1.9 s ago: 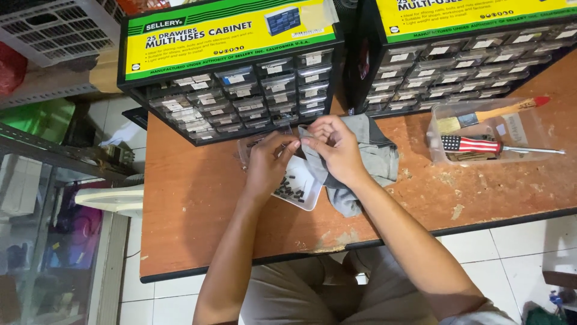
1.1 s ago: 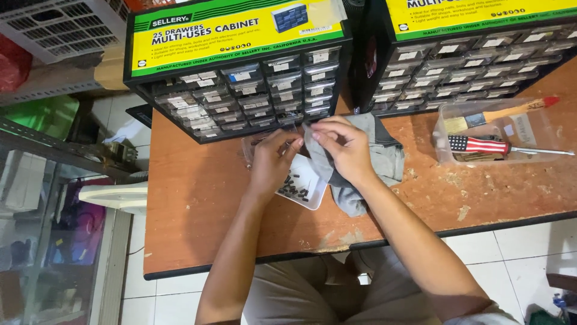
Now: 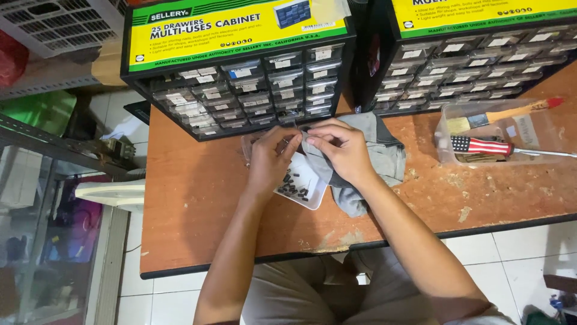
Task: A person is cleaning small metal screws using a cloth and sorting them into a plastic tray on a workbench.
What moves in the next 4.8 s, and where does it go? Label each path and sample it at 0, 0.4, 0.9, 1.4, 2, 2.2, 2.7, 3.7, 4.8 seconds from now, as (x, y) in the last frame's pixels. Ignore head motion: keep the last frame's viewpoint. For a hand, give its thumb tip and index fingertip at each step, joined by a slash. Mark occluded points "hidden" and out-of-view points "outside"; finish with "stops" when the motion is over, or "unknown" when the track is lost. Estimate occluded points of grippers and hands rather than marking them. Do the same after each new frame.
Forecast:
left hand: (299, 136)/(300, 134) (303, 136)/(301, 130) (308, 144)/(305, 134) (308, 142)/(306, 134) (306, 142)/(305, 136) (303, 141)/(304, 134) (301, 137)/(300, 131) (303, 146)/(303, 144) (304, 145)/(303, 146)
right hand: (308, 138)/(307, 131) (309, 137)/(308, 131) (314, 142)/(311, 131) (312, 138)/(311, 131) (316, 134)/(317, 129) (322, 131)/(323, 125) (314, 148)/(312, 139) (310, 142)/(312, 135) (310, 137)/(312, 133)

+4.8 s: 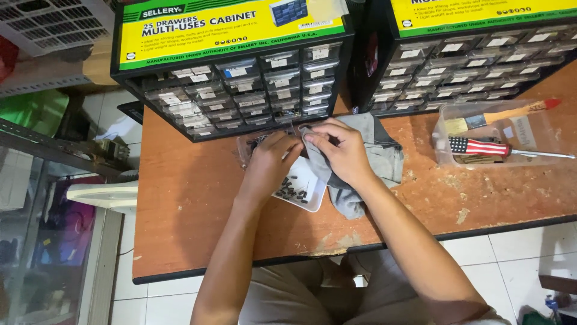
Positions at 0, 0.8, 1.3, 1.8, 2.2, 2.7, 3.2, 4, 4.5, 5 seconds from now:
grey cloth: (367, 163) (366, 163) (367, 163) (366, 164) (367, 163) (349, 163) (349, 164) (369, 162) stops
left hand: (301, 146)/(300, 147) (300, 143)/(300, 143) (295, 138)/(295, 132) (300, 141)/(302, 133) (303, 146)/(307, 137) (283, 137)/(282, 132) (262, 137)/(264, 134) (302, 140)/(301, 131) (298, 143)/(300, 141) (298, 143)/(300, 140)
right hand: (307, 138)/(309, 134) (304, 139)/(306, 132) (308, 138)/(310, 128) (309, 147)/(310, 138) (311, 146)/(308, 138) (339, 120)/(337, 118) (337, 120)/(337, 118) (312, 136)/(313, 124) stops

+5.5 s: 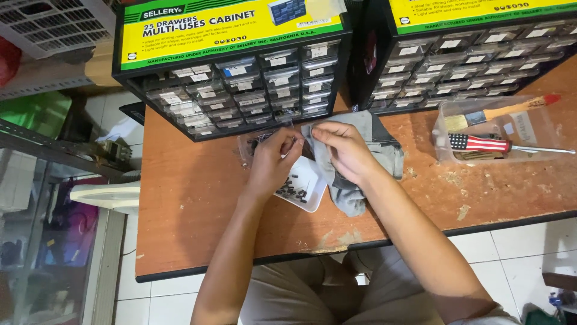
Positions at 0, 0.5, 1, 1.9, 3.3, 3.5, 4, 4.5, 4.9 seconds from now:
grey cloth: (366, 160) (366, 161) (365, 160) (364, 158) (363, 159) (364, 159) (367, 160) (366, 160) (352, 165)
small dark part with wire leads: (300, 135) (301, 138) hidden hidden hidden (296, 133) (289, 128) (300, 146) hidden
left hand: (300, 143)/(301, 140) (299, 142)/(300, 142) (299, 142)/(300, 138) (299, 141)/(294, 138) (295, 138)/(298, 135) (290, 132)/(294, 131) (295, 134)/(294, 135) (305, 150)/(302, 145) (274, 142)/(270, 133)
right hand: (313, 132)/(308, 129) (303, 141)/(304, 130) (302, 137)/(305, 137) (303, 144)/(305, 144) (306, 143)/(308, 149) (307, 144)/(308, 148) (309, 128)/(309, 130) (303, 145)/(301, 141) (313, 124)/(315, 121)

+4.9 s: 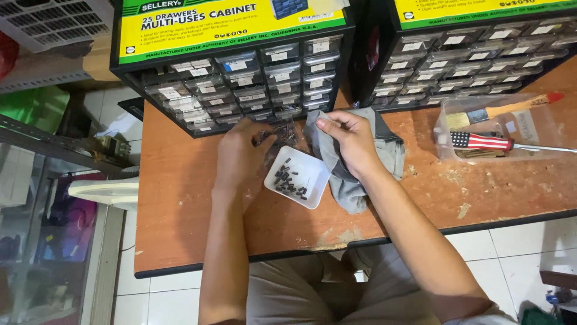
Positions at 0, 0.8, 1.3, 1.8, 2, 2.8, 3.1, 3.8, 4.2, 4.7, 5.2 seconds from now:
left hand: (274, 139)/(270, 130) (294, 139)/(298, 129) (301, 137)/(299, 126) (295, 135)/(295, 130) (300, 137)/(301, 131) (300, 134)/(301, 128) (297, 133)/(297, 130) (305, 145)/(305, 138) (298, 141)/(299, 135) stops
right hand: (315, 121)/(317, 118) (311, 126)/(312, 123) (309, 135)/(311, 122) (314, 134)/(316, 121) (307, 140)/(308, 126) (313, 131)/(312, 124) (313, 128)/(308, 118) (315, 135)/(313, 128) (305, 136)/(304, 128) stops

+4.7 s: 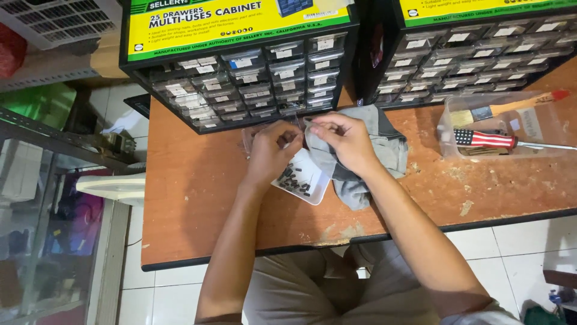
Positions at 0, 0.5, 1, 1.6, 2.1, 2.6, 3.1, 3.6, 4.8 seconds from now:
left hand: (302, 136)/(301, 132) (302, 134)/(302, 131) (304, 137)/(303, 133) (304, 139)/(301, 134) (303, 138)/(298, 136) (303, 133)/(302, 128) (307, 137)/(305, 126) (313, 139)/(304, 139) (300, 195)/(298, 167)
right hand: (311, 131)/(311, 121) (312, 133)/(312, 123) (312, 132)/(311, 120) (309, 135)/(312, 125) (311, 132)/(310, 119) (309, 136)/(305, 129) (314, 140)/(311, 130) (317, 136)/(311, 127) (337, 117)/(333, 110)

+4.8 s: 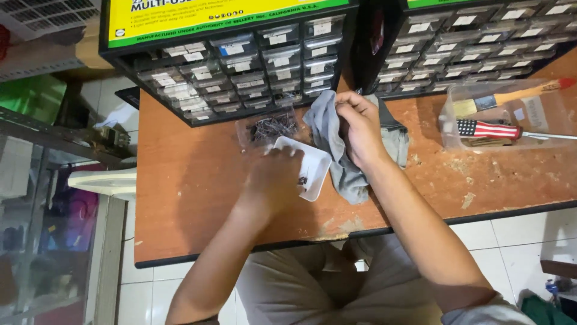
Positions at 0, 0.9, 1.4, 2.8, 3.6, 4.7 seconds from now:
left hand: (297, 189)/(295, 160) (302, 160)/(299, 164) (289, 135)/(290, 126) (266, 112)/(268, 123) (300, 131)/(299, 117) (304, 131)/(301, 134)
right hand: (335, 107)/(331, 101) (336, 107)/(332, 101) (321, 121)/(315, 112) (315, 119)/(316, 107) (315, 121)/(314, 110) (309, 125)/(310, 115)

